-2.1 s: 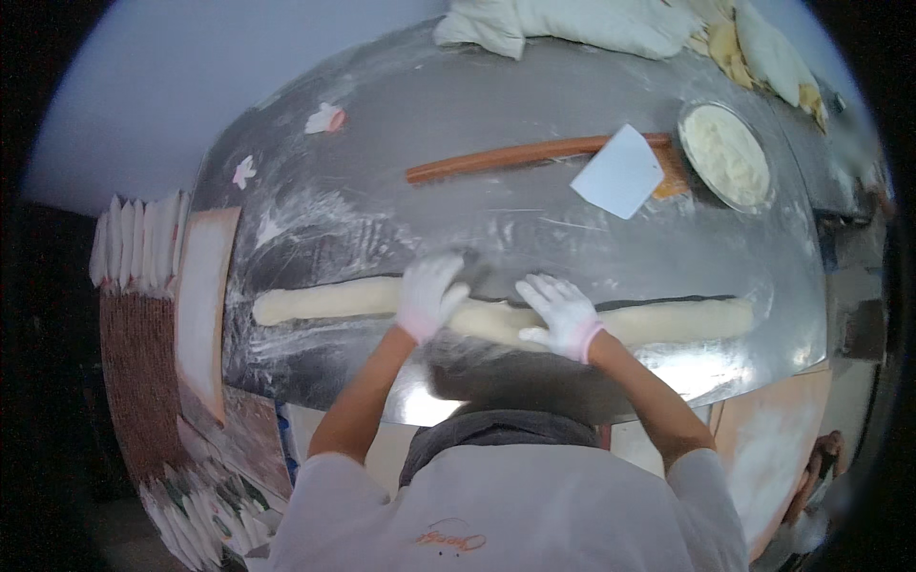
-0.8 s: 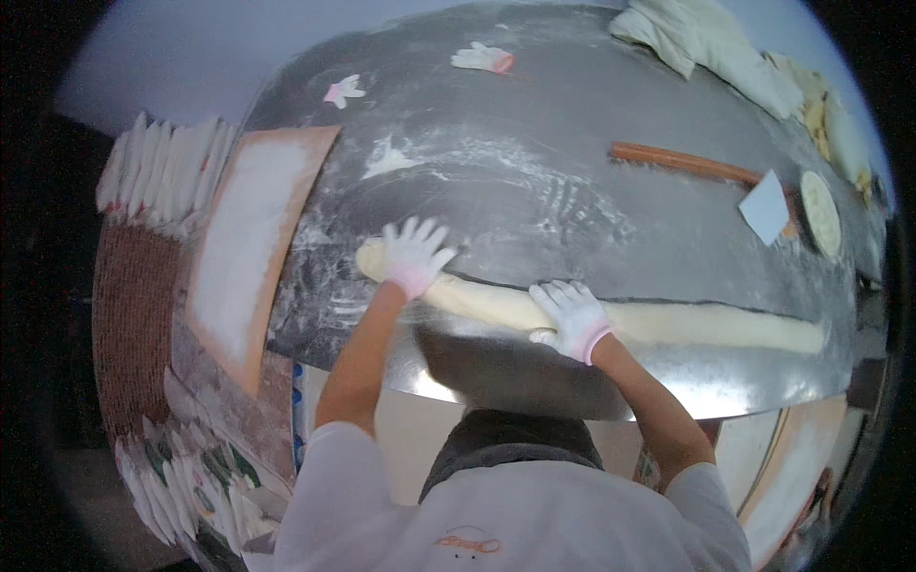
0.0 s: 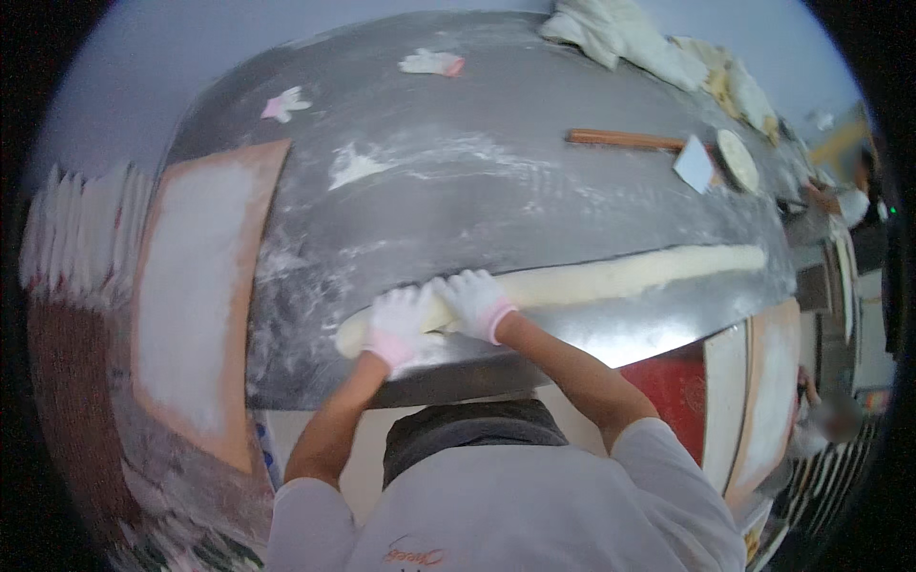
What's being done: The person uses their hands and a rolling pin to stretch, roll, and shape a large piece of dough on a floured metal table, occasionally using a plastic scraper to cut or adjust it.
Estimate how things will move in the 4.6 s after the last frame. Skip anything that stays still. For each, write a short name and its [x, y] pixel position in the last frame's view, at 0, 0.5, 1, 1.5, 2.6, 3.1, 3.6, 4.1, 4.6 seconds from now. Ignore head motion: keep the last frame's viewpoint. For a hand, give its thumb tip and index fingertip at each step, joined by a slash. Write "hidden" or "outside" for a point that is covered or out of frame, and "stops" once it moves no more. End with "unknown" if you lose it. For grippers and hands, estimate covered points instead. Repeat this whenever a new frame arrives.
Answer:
long strip of dough: [572, 283] [578, 289] [595, 285] [616, 285] [655, 277] [670, 275] [678, 273] [660, 274] [628, 275]
left hand: [416, 336]/[391, 297] [518, 323]/[502, 274] [520, 309]/[514, 260] [549, 311]/[544, 273] [682, 287]/[671, 258] [703, 273]/[688, 252] [708, 280]/[707, 248] [645, 294]/[639, 252] [591, 303]/[578, 254]
right hand: [433, 333]/[420, 284] [553, 308]/[547, 261] [569, 309]/[564, 261] [617, 297]/[615, 256] [687, 286]/[681, 250] [710, 276]/[703, 246] [720, 278]/[720, 247] [698, 282]/[695, 252] [631, 295]/[630, 254]

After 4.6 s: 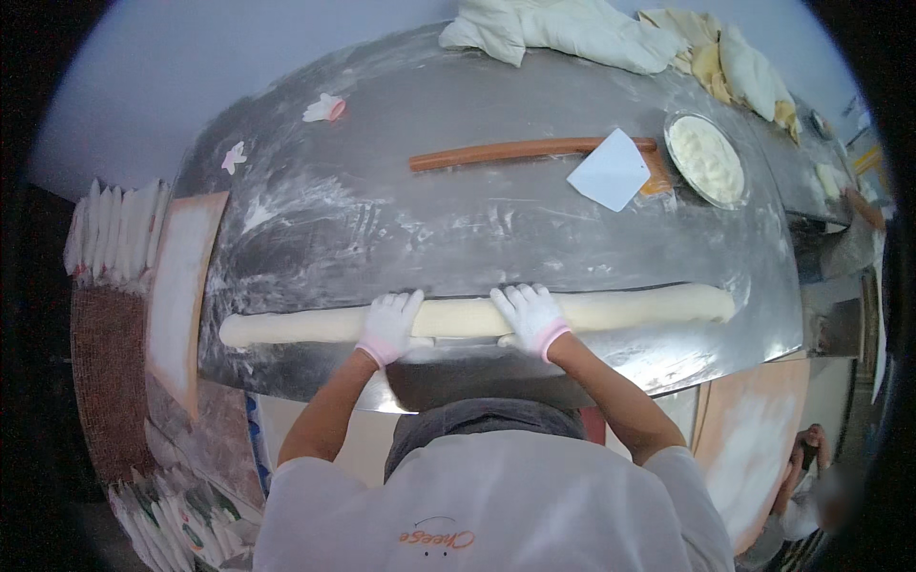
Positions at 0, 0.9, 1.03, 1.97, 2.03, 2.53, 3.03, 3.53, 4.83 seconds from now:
long strip of dough: [475, 317] [368, 317] [354, 313] [389, 322] [400, 322] [522, 334] [567, 328] [606, 327] [607, 325]
left hand: [408, 347]/[395, 292] [259, 337]/[247, 301] [256, 333]/[242, 293] [306, 343]/[301, 293] [326, 345]/[322, 293] [499, 347]/[498, 301] [551, 342]/[548, 289] [582, 339]/[595, 284] [592, 341]/[601, 289]
right hand: [485, 341]/[482, 291] [365, 328]/[357, 292] [355, 328]/[343, 289] [407, 338]/[405, 293] [414, 339]/[412, 293] [515, 341]/[514, 288] [568, 338]/[561, 290] [636, 330]/[633, 283] [633, 331]/[630, 286]

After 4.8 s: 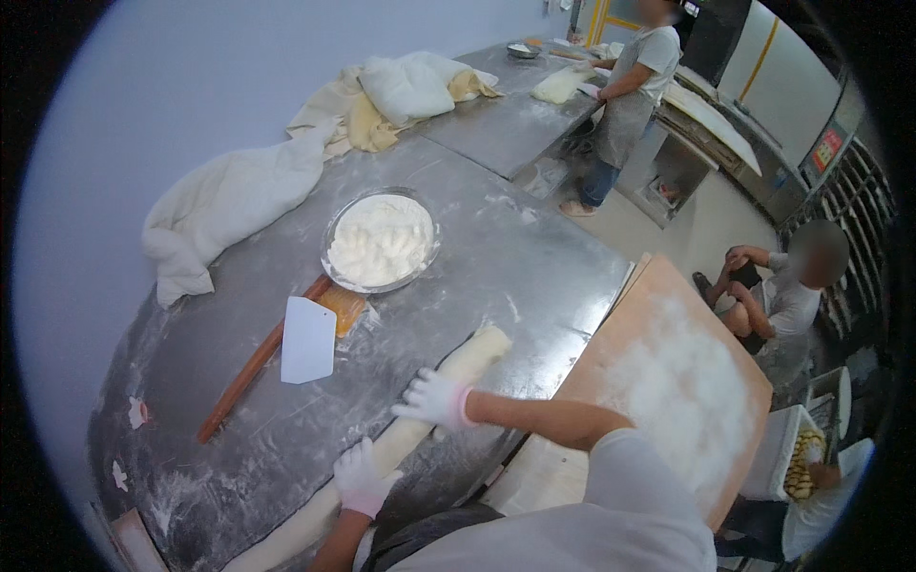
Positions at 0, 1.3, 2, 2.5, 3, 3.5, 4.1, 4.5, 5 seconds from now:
long strip of dough: [384, 453] [375, 460] [372, 472] [343, 492] [324, 511] [323, 509] [319, 512] [317, 505] [335, 491]
left hand: [384, 474]/[349, 435] [428, 435]/[399, 393] [315, 540]/[276, 509] outside/[220, 554] outside/[205, 559] outside outside/[218, 562] [332, 519]/[296, 492] [360, 491]/[324, 455]
right hand: [417, 431]/[376, 406] [452, 395]/[419, 371] [382, 470]/[336, 447] [315, 534]/[273, 504] [281, 560]/[243, 535] [285, 557]/[248, 536] [328, 526]/[287, 498] [376, 475]/[340, 444] [422, 424]/[388, 397]

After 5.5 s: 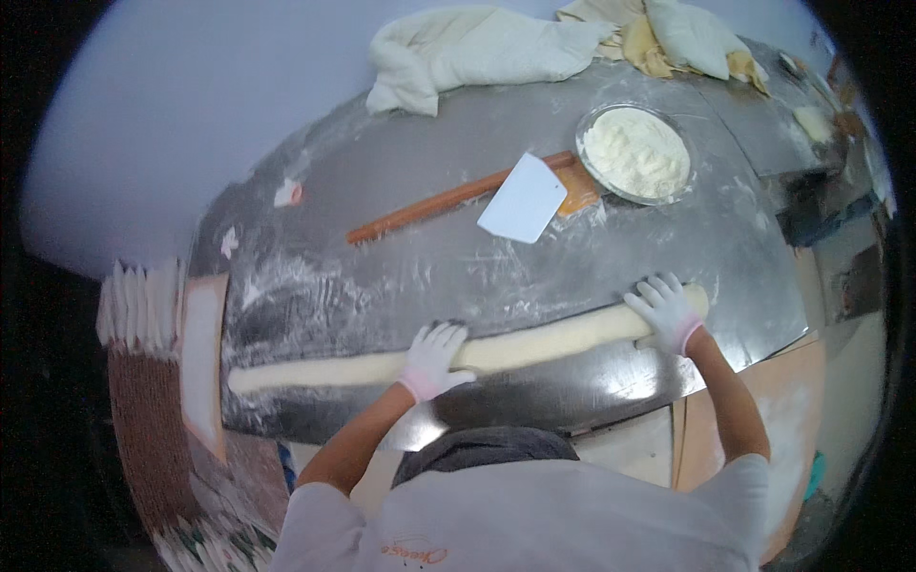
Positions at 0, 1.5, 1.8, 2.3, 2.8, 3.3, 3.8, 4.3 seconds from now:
wooden rolling pin: [458, 194] [463, 341] [535, 324] [554, 335] [583, 357] [557, 342] [562, 336] [568, 336]
left hand: [453, 368]/[445, 324] [414, 358]/[410, 344] [475, 343]/[466, 329] [460, 345]/[437, 313] [476, 368]/[460, 331] [448, 339]/[429, 306] [454, 329]/[438, 300] [463, 332]/[447, 299]
right hand: [621, 338]/[610, 296] [666, 313]/[651, 272] [636, 301]/[620, 278] [639, 290]/[642, 267] [665, 290]/[666, 272] [656, 265]/[656, 244] [642, 259]/[647, 241] [641, 261]/[645, 242]

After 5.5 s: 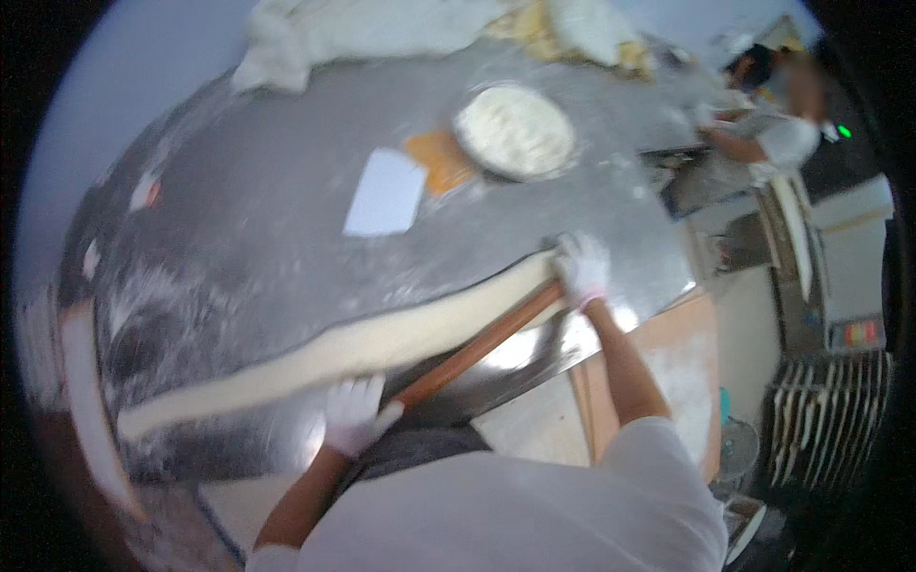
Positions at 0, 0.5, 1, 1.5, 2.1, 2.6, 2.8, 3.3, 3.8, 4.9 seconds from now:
wooden rolling pin: [465, 356] [428, 351] [357, 353] [402, 319] [350, 363] [320, 391] [294, 409] [187, 430] [193, 410] [146, 441]
left hand: [368, 412]/[354, 389] [318, 406]/[305, 391] [249, 383]/[226, 355] [275, 339]/[256, 310] [220, 375]/[203, 350] [209, 406]/[185, 374] [218, 454]/[198, 420] [127, 442]/[112, 419] [129, 422]/[111, 399] [108, 453]/[92, 430]
right hand: [526, 264]/[529, 244] [519, 295]/[510, 265] [444, 318]/[439, 279] [460, 260]/[457, 241] [394, 301]/[393, 273] [400, 327]/[397, 289] [406, 391]/[394, 360] [271, 417]/[252, 380] [262, 355]/[260, 319] [196, 418]/[185, 383]

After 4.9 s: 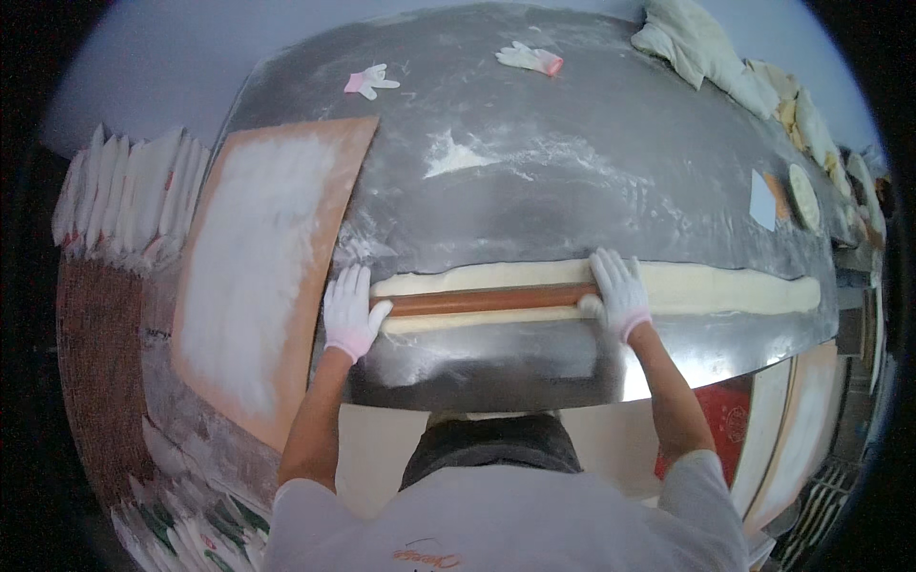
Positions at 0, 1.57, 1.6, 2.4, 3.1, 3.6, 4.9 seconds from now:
wooden rolling pin: [484, 300] [519, 345] [534, 361] [530, 406] [450, 398] [576, 419] [515, 407]
left hand: [368, 299]/[348, 261] [433, 297]/[436, 263] [466, 309]/[473, 276] [554, 355]/[571, 322] [421, 375]/[439, 340] [588, 392]/[614, 369] [523, 348]/[550, 320]
right hand: [572, 295]/[579, 259] [566, 392]/[567, 372] [560, 411]/[560, 393] [512, 501]/[506, 485] [466, 483]/[478, 472] [532, 494]/[536, 487] [492, 474]/[490, 465]

